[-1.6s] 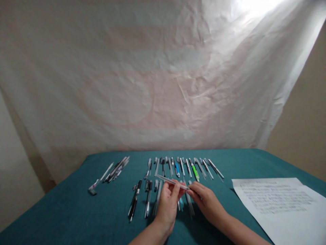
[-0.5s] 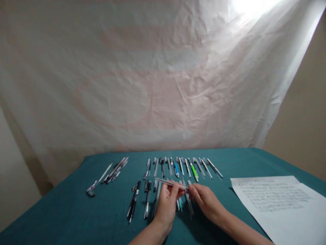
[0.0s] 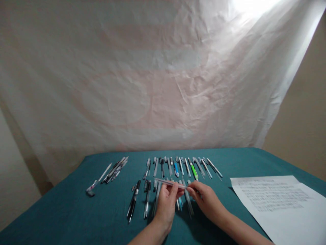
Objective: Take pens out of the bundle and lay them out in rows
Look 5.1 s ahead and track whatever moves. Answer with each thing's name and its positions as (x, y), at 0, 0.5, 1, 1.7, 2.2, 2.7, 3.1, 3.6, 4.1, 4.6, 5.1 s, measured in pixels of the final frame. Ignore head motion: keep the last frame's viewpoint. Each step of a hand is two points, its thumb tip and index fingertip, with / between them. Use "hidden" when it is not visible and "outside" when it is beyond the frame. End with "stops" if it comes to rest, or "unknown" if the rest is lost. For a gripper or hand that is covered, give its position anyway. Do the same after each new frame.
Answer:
right hand: (189, 189)/(189, 194) (189, 188)/(188, 190) (190, 186)/(188, 195) (191, 187)/(188, 185) (194, 190)/(189, 189) (193, 189)/(192, 191) (186, 195)/(183, 195) (186, 195)/(185, 196) (187, 194)/(185, 199) stops

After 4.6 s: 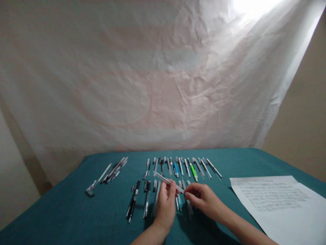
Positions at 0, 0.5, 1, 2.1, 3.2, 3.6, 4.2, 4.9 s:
clear pen barrel: (169, 182) (169, 182) (169, 181) (162, 180) (177, 184) (195, 202) (201, 204) (201, 202)
thin pen refill: hidden hidden (183, 192) (200, 191) (201, 208) stops
left hand: (174, 184)/(176, 185) (174, 184)/(176, 185) (174, 184)/(177, 185) (168, 183)/(172, 185) (182, 188)/(185, 191) (192, 199)/(196, 201) (179, 187)/(184, 190) (129, 167)/(129, 164)
right hand: (187, 195)/(186, 198) (186, 194)/(187, 199) (186, 194)/(185, 196) (213, 209)/(204, 200) (194, 190)/(197, 196) (192, 185)/(195, 192) (196, 190)/(202, 196) (198, 178)/(203, 193)

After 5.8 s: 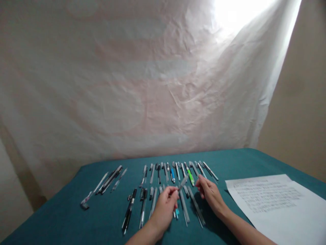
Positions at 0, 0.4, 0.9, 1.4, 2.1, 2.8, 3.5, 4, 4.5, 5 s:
clear pen with black ink: (179, 188) (193, 198) (184, 199) (182, 197) stops
clear pen cap: (185, 180) (197, 189) (191, 190) (190, 187) (189, 187) (190, 186) (191, 186) (190, 185) (198, 176) (200, 193)
left hand: (177, 191)/(179, 191) (191, 205)/(192, 204) (185, 203)/(187, 207) (183, 202)/(188, 204) (183, 202)/(187, 199) (183, 201)/(189, 201) (183, 201)/(189, 200) (183, 201)/(188, 201) (183, 203)/(188, 201) (181, 201)/(185, 198)
right hand: (201, 177)/(197, 186) (197, 179)/(200, 189) (193, 180)/(196, 191) (193, 179)/(192, 185) (193, 181)/(193, 185) (193, 185)/(189, 181) (194, 184)/(189, 179) (193, 182)/(191, 182) (201, 172)/(198, 170) (196, 189)/(197, 187)

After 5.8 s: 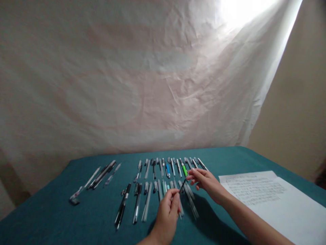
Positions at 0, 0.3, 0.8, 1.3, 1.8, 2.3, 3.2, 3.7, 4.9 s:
clear pen with black ink: (179, 193) (181, 193) (182, 196) (180, 195) (181, 195) (182, 196) (178, 195) (180, 196) (200, 200)
black ink refill: (183, 185) (184, 186) (188, 184) (185, 186) (185, 186) (188, 181) (202, 204) (201, 207) (201, 207)
right hand: (193, 171)/(188, 175) (190, 176)/(186, 177) (195, 169)/(192, 172) (195, 174)/(194, 174) (193, 181)/(190, 181) (194, 172)/(191, 174) (194, 187)/(196, 192) (183, 194)/(179, 192) (195, 188)/(196, 189)

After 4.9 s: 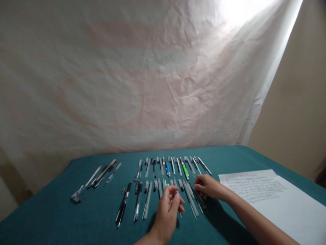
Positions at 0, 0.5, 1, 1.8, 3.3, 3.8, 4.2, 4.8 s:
clear pen with black ink: (113, 174) (114, 173) (115, 172) (186, 189) (187, 192) (186, 190) (186, 192) (185, 197)
left hand: (178, 195)/(180, 191) (130, 168)/(131, 165) (123, 165)/(122, 164) (186, 190)/(186, 195) (186, 192)/(187, 200) (186, 192)/(185, 199) (185, 192)/(188, 199) (184, 192)/(190, 199)
right hand: (195, 187)/(196, 187) (195, 189)/(196, 190) (196, 189)/(195, 189) (191, 174)/(192, 181) (191, 173)/(184, 176) (190, 174)/(189, 179) (190, 175)/(188, 179) (190, 176)/(185, 178)

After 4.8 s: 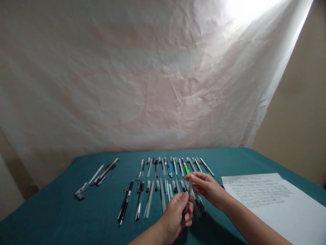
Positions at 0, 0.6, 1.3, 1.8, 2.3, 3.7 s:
clear pen cap: (191, 185) (191, 185) (191, 184) (190, 184) (199, 171) hidden
right hand: (192, 177)/(188, 179) (193, 175)/(188, 177) (192, 175)/(191, 181) (192, 175)/(191, 179) (202, 164)/(199, 164) (195, 175)/(192, 180)

